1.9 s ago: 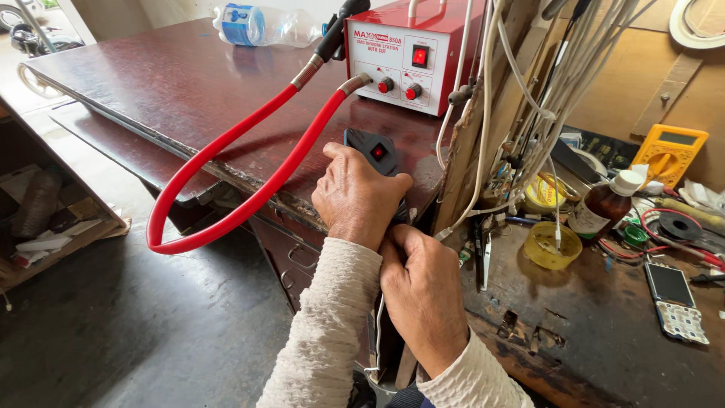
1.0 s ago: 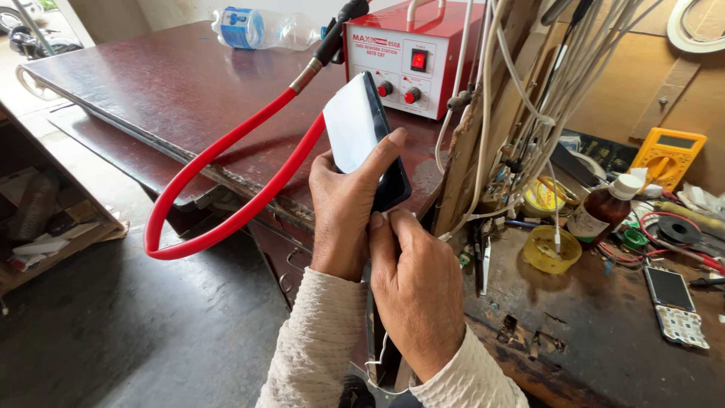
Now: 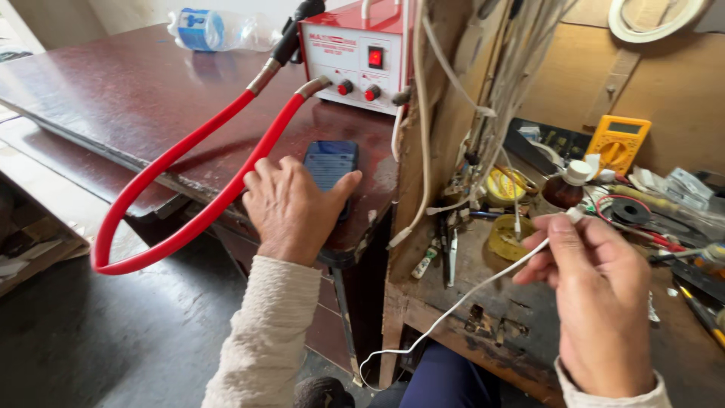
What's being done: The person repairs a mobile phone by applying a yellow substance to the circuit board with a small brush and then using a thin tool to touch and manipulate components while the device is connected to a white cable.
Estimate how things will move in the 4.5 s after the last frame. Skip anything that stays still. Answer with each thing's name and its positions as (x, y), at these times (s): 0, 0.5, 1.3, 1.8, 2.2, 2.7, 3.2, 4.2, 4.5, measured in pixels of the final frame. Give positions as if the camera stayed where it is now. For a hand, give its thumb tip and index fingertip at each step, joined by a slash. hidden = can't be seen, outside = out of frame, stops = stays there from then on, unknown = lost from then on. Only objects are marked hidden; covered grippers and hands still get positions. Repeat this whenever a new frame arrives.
dark smartphone: (330, 175) (364, 175) stops
white charging cable: (464, 297) (636, 341) (643, 366) (663, 372) (664, 375) (667, 376) (659, 361) (648, 367) (640, 364)
phone circuit board with screen: (651, 306) (651, 306) (632, 259) (648, 239) (633, 252) (635, 247) (634, 244) (633, 240) (629, 239)
white keypad membrane: (644, 304) (644, 304) (654, 276) (659, 259) (647, 269) (649, 263) (648, 260) stops
left hand: (358, 176)/(292, 171) (647, 260)/(627, 229) (642, 276)/(616, 254) (670, 253)/(660, 248) (655, 262)/(641, 262) (655, 256)/(647, 259) (657, 254)/(651, 257) (659, 260)/(648, 250) (658, 260)/(646, 256)
right hand: (561, 222)/(536, 228) outside (715, 278)/(699, 275) (701, 289)/(699, 284) (693, 288)/(689, 288) (682, 291)/(690, 285) (690, 287)/(674, 291) (678, 286)/(668, 293) (676, 284)/(668, 292)

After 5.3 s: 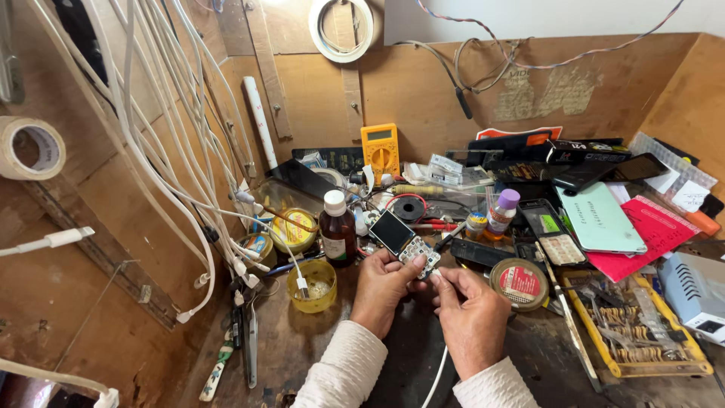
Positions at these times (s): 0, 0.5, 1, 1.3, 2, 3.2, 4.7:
white charging cable: (439, 369) (450, 356) (456, 344) (447, 346) (443, 348) stops
phone circuit board with screen: (404, 244) (409, 243) (427, 252) (431, 256) stops
white keypad membrane: (419, 257) (423, 259) (435, 271) (435, 277) stops
left hand: (421, 258)/(417, 255) (426, 260)/(422, 255) (438, 273)/(435, 262) (432, 273)/(436, 257) (434, 276)/(439, 257) (434, 276)/(439, 259) (433, 274)/(437, 263)
right hand: (434, 276)/(436, 271) (450, 264)/(449, 262) (453, 270)/(449, 268) (449, 266)/(445, 270) stops

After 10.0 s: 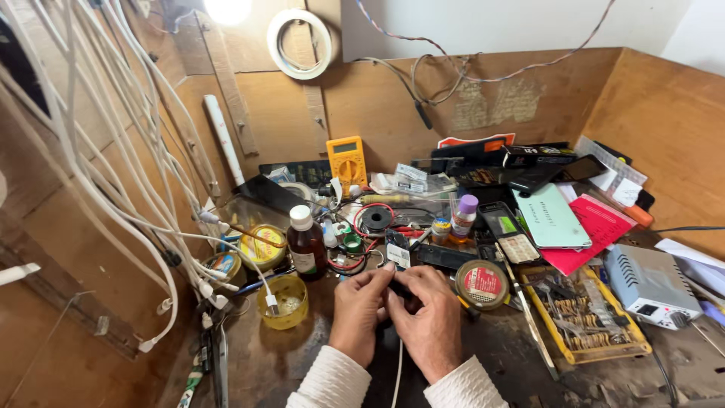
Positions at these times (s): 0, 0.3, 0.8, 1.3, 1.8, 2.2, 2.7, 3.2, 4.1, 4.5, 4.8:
white charging cable: (400, 368) (397, 360) (400, 346) (404, 343) (405, 338) (404, 339) (403, 341) (401, 344) (400, 353) stops
phone circuit board with screen: (398, 261) (401, 260) (401, 260) (417, 258) (415, 255) (410, 255) (413, 255) (411, 255) (402, 263) (392, 272) (391, 275)
left hand: (388, 270)/(395, 278) (385, 269)/(392, 275) (389, 279)/(397, 270) (396, 286)/(403, 277) (404, 303)/(404, 284) (404, 306)/(405, 286) (403, 304)/(403, 285) (405, 298)/(404, 288) (396, 286)/(399, 280) (392, 289)/(393, 277) (393, 295)/(394, 281)
right hand: (391, 294)/(396, 274) (391, 293)/(396, 275) (418, 271)/(413, 270) (429, 272)/(424, 269) (425, 271)/(426, 265) (421, 275)/(421, 270) (423, 273)/(423, 267) (421, 272)/(421, 268) (416, 277)/(411, 273) (407, 282)/(401, 283) (409, 282)/(403, 282)

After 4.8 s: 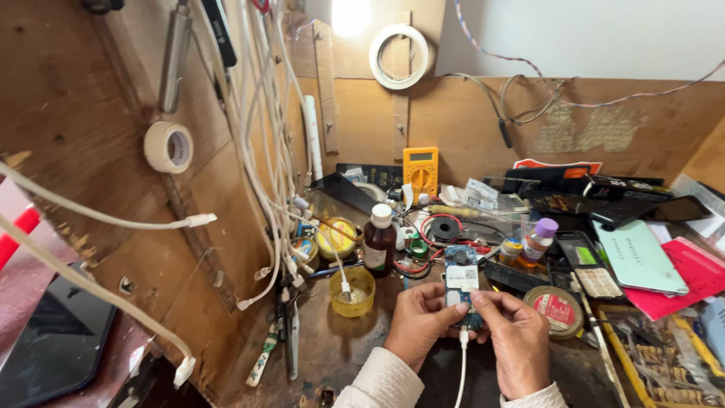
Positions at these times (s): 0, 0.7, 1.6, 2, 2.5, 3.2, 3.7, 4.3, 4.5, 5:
phone circuit board with screen: (462, 286) (467, 281) (471, 287) (464, 290) (464, 290) (466, 291) (470, 290) (470, 283) (457, 270) (438, 286)
left hand: (464, 305)/(464, 292) (465, 303)/(464, 285) (466, 296)/(463, 289) (462, 290)/(462, 287) (461, 289)/(461, 287) (444, 272)/(459, 290) (458, 295)/(461, 285) (450, 289)/(448, 270) (450, 286)/(455, 275) (423, 284)/(442, 275)
right hand: (479, 296)/(471, 296) (483, 293)/(475, 293) (486, 288)/(479, 292) (474, 296)/(473, 297) (478, 293)/(472, 296) (478, 294)/(473, 293) (485, 292)/(479, 290) (471, 298)/(474, 295) (459, 298)/(468, 291) (466, 300)/(469, 290)

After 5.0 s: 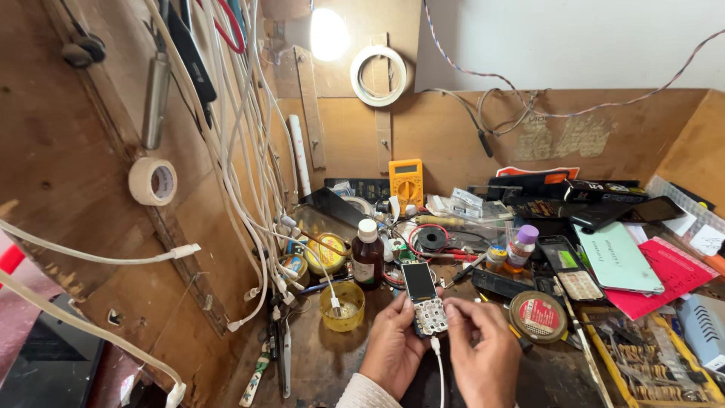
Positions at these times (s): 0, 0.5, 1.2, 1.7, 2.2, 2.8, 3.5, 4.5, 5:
white charging cable: (441, 372) (443, 376) (446, 382) (444, 383) (455, 383) (458, 384) (462, 385) (467, 387) (465, 394)
phone circuit board with screen: (424, 297) (428, 298) (433, 306) (431, 296) (445, 279) (445, 280) (444, 284) (456, 281) (444, 248)
white keypad membrane: (431, 316) (434, 319) (531, 299) (537, 303) stops
left hand: (409, 296)/(427, 286) (414, 300)/(429, 284) (417, 301)/(437, 290) (438, 305)/(437, 283) (454, 313)/(455, 300) (457, 317)/(456, 302) (457, 316)/(455, 308) (468, 312)/(461, 308) (454, 282)/(451, 275)
right hand: (451, 310)/(453, 300) (440, 320)/(452, 318) (546, 299)/(557, 305) (445, 344)/(449, 364) (452, 335)/(446, 341) (456, 326)/(449, 336) (459, 327)/(455, 353) (469, 329)/(460, 339) (470, 332)/(463, 340)

